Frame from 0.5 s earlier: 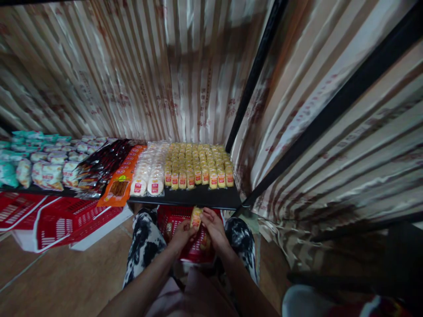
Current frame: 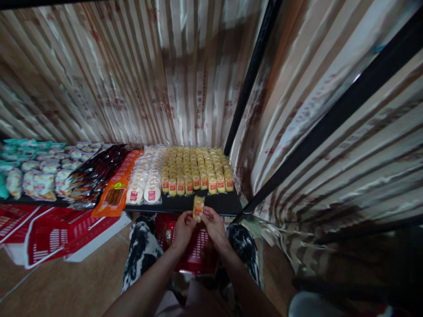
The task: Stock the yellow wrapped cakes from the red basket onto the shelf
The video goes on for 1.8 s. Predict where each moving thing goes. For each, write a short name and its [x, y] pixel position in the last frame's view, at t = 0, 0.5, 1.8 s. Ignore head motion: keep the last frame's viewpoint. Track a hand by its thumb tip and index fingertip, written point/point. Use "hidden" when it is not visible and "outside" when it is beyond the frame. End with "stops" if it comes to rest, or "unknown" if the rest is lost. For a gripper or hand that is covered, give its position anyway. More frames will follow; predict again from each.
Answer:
yellow wrapped cake: [198, 209] [201, 192] [205, 187]
left hand: [197, 218]/[195, 215] [202, 205]/[205, 201] [204, 200]/[205, 190]
right hand: [200, 212]/[200, 208] [206, 197]/[204, 193] [213, 196]/[214, 185]

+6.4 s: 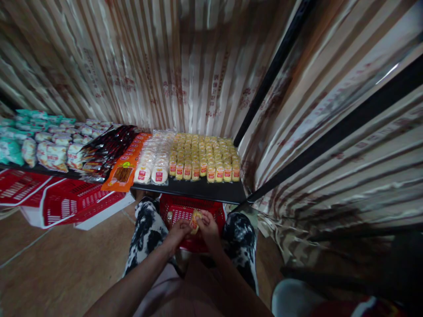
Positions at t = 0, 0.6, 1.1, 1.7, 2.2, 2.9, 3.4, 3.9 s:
yellow wrapped cake: [195, 221] [198, 200] [203, 175] [204, 173] stops
left hand: [195, 227]/[189, 226] [200, 204]/[197, 203] [201, 180]/[199, 177] [202, 180]/[199, 173] [202, 182]/[204, 181] [204, 183]/[205, 176] stops
right hand: [197, 217]/[199, 211] [203, 208]/[203, 200] [209, 194]/[206, 184] [213, 186]/[212, 176] [211, 187]/[209, 177] [208, 185]/[209, 176] [209, 185]/[213, 175] [210, 185]/[214, 175]

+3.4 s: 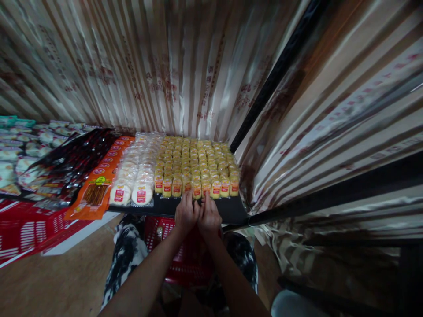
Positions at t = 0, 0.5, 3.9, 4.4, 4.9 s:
yellow wrapped cake: hidden hidden [186, 252] [186, 247] [181, 241]
left hand: [194, 203]/[193, 189] [194, 203]/[196, 190] [183, 248]/[183, 244] [186, 256]/[186, 250] [182, 254]/[181, 247]
right hand: [202, 205]/[206, 192] [203, 205]/[207, 192] [189, 239]/[189, 246] [194, 239]/[192, 238] [182, 250]/[182, 243]

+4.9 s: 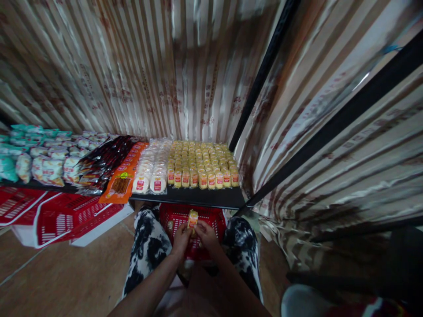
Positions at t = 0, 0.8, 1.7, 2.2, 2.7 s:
yellow wrapped cake: [192, 220] [189, 209] [178, 192] [181, 192] [194, 187]
left hand: [194, 229]/[193, 226] [187, 213]/[187, 210] [171, 210]/[172, 198] [173, 210]/[177, 199] [187, 206]/[191, 195]
right hand: [194, 225]/[193, 224] [190, 213]/[190, 209] [178, 192]/[178, 190] [181, 192]/[182, 189] [196, 189]/[197, 186]

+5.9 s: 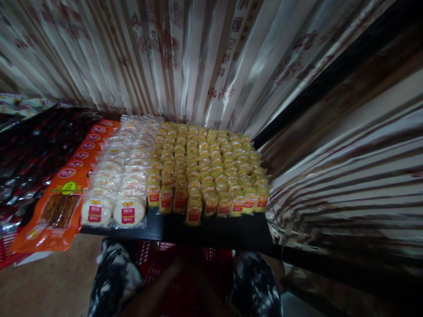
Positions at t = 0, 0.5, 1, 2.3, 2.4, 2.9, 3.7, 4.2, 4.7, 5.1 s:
yellow wrapped cake: hidden hidden [186, 263] [181, 288] [181, 291] [180, 281] [173, 271] [175, 261] [174, 243] [163, 218]

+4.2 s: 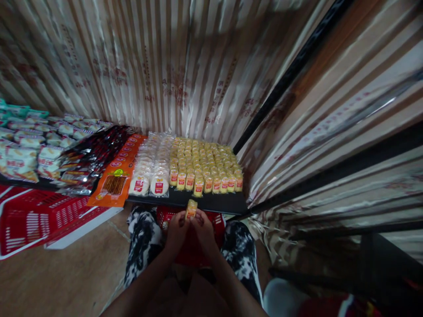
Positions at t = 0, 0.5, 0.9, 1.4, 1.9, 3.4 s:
yellow wrapped cake: [191, 210] [190, 199] [183, 187] [190, 186] stops
left hand: [189, 220]/[188, 213] [187, 208]/[187, 202] [182, 195]/[181, 190] [186, 193]/[185, 188] [185, 193]/[183, 187] [189, 192]/[189, 191]
right hand: [191, 217]/[192, 210] [191, 205]/[195, 194] [185, 198]/[187, 185] [198, 200]/[196, 189] [202, 200]/[200, 190] [201, 200]/[199, 188]

